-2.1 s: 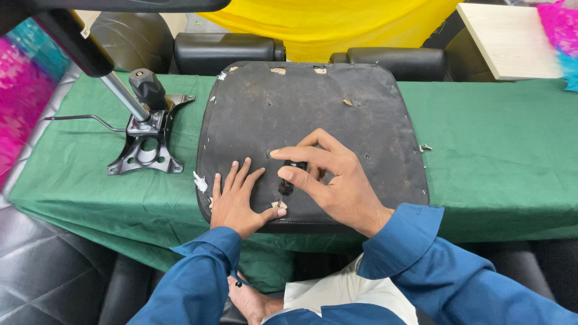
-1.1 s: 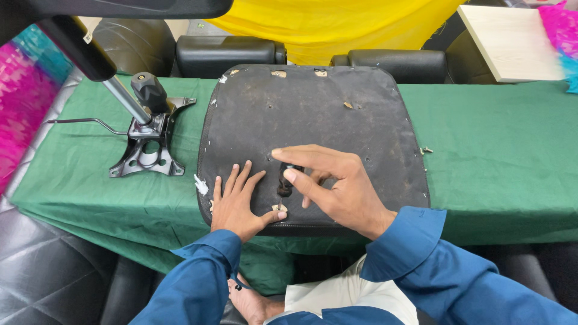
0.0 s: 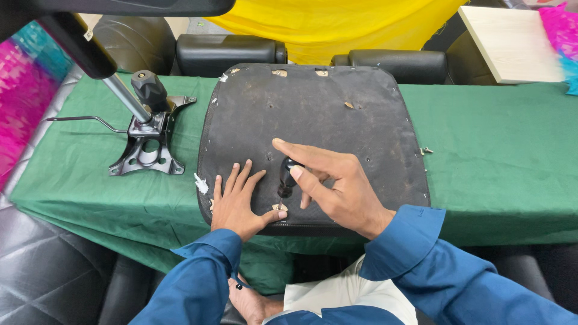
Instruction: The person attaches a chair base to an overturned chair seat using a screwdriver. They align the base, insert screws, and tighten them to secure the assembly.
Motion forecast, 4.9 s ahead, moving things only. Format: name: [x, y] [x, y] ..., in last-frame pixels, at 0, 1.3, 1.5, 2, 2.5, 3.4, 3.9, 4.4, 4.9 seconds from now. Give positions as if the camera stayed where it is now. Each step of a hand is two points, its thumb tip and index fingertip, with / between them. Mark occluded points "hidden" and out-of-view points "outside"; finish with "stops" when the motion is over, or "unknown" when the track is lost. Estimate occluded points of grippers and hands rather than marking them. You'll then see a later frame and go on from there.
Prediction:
right hand: [295, 174]/[278, 147] [299, 174]/[281, 149] [292, 177]/[280, 157] [297, 176]/[281, 155] [302, 169]/[282, 147] [285, 178]/[276, 158] [290, 174]/[276, 156] [293, 176]/[278, 154] [294, 174]/[275, 150]

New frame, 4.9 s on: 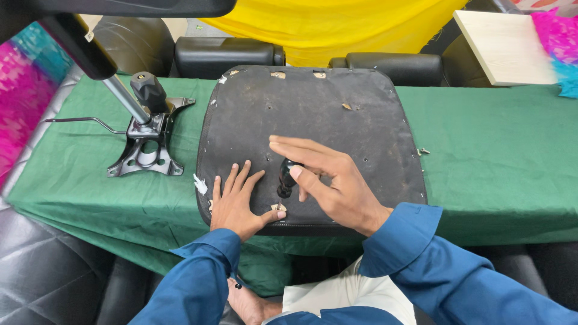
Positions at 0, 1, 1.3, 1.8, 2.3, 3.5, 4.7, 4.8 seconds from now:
right hand: [294, 172]/[275, 149] [294, 171]/[276, 153] [284, 177]/[274, 159] [286, 182]/[271, 155] [286, 173]/[274, 156] [282, 174]/[274, 156] [284, 171]/[276, 155] [293, 171]/[275, 150]

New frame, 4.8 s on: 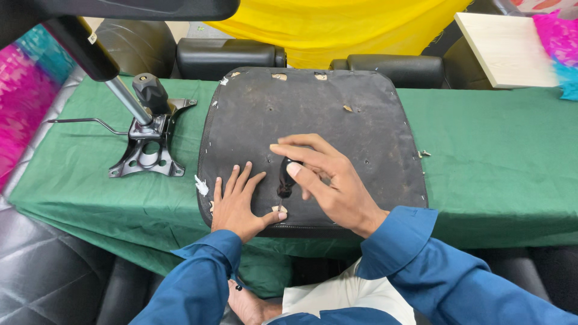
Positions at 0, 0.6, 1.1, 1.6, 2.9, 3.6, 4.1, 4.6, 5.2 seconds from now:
right hand: [293, 172]/[275, 151] [294, 171]/[276, 150] [285, 172]/[275, 153] [285, 172]/[276, 154] [292, 168]/[276, 149] [293, 169]/[279, 144] [287, 171]/[272, 147] [284, 171]/[275, 146] [281, 173]/[275, 149]

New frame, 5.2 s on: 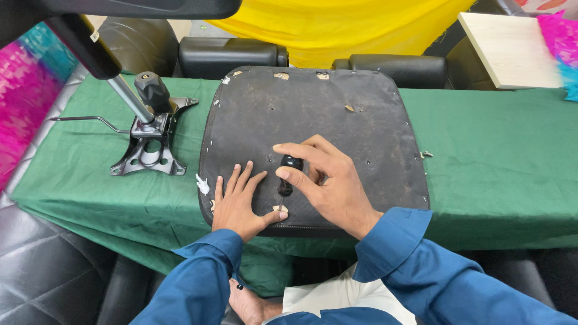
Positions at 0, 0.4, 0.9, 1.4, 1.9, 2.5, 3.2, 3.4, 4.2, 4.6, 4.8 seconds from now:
black-handled screwdriver: [285, 188] [283, 187] [286, 188] [284, 189] [284, 189] [286, 187] [288, 187] [289, 188] [391, 138] [461, 149] [463, 150]
right hand: [282, 173]/[277, 149] [285, 175]/[274, 154] [294, 175]/[281, 146] [284, 175]/[278, 150] [285, 175]/[279, 150] [292, 171]/[284, 143] [297, 172]/[288, 140] [287, 173]/[284, 149] [436, 138]/[421, 151] [476, 158]/[467, 159] [473, 159]/[465, 159]

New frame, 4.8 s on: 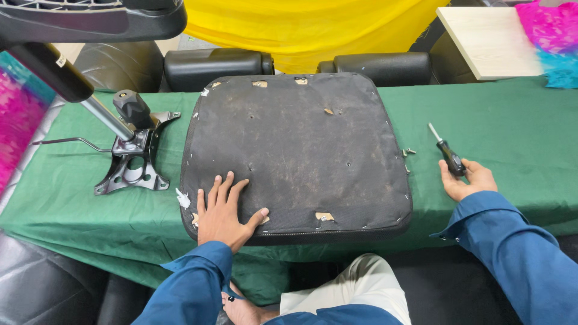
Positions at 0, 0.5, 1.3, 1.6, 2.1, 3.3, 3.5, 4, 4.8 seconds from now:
black-handled screwdriver: [445, 149] [443, 158] [448, 165] stops
wheeled chair base with gas cylinder and mounting plate: [61, 75] [61, 75] [61, 75] [61, 75] [61, 75] [83, 85] [79, 87] [61, 78] [155, 4]
left hand: [265, 213]/[244, 180] [267, 212]/[245, 180] [269, 213]/[247, 183] [269, 214]/[248, 183] [265, 211]/[243, 183] [138, 115]/[120, 124] [134, 107]/[131, 119] [122, 102]/[113, 117] [204, 78]/[195, 82]
right hand: [456, 158]/[449, 158] [436, 184]/[451, 180] [377, 161]/[375, 154] [363, 168]/[362, 162] [323, 165]/[322, 159] [217, 139]/[216, 124] [219, 135]/[218, 124] [225, 131]/[223, 125] [280, 127]/[281, 118]

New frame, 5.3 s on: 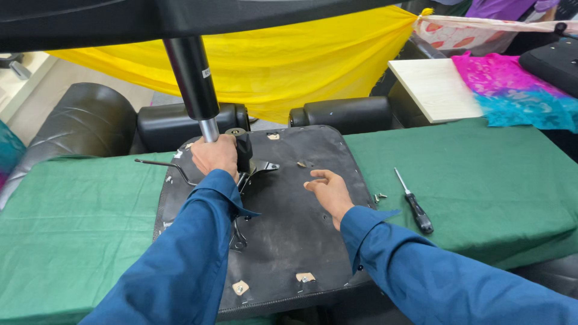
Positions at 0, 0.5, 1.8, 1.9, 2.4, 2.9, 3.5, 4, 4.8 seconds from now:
wheeled chair base with gas cylinder and mounting plate: [193, 81] [229, 86] [266, 99] [261, 101] [261, 114] [260, 108] [255, 105] [258, 105] [267, 100]
left hand: [228, 140]/[225, 145] [256, 142]/[250, 144] [286, 159]/[278, 157] [283, 161]/[276, 158] [284, 162]/[274, 162] [289, 150]/[273, 157] [283, 135]/[271, 151] [289, 143]/[272, 149] [250, 232]/[221, 197]
right hand: [307, 187]/[311, 176] [322, 191]/[328, 179] [327, 203]/[340, 187] [326, 204]/[338, 188] [323, 211]/[334, 193] [323, 206]/[330, 189] [319, 209]/[321, 193] [323, 211]/[328, 192] [292, 166]/[308, 140]

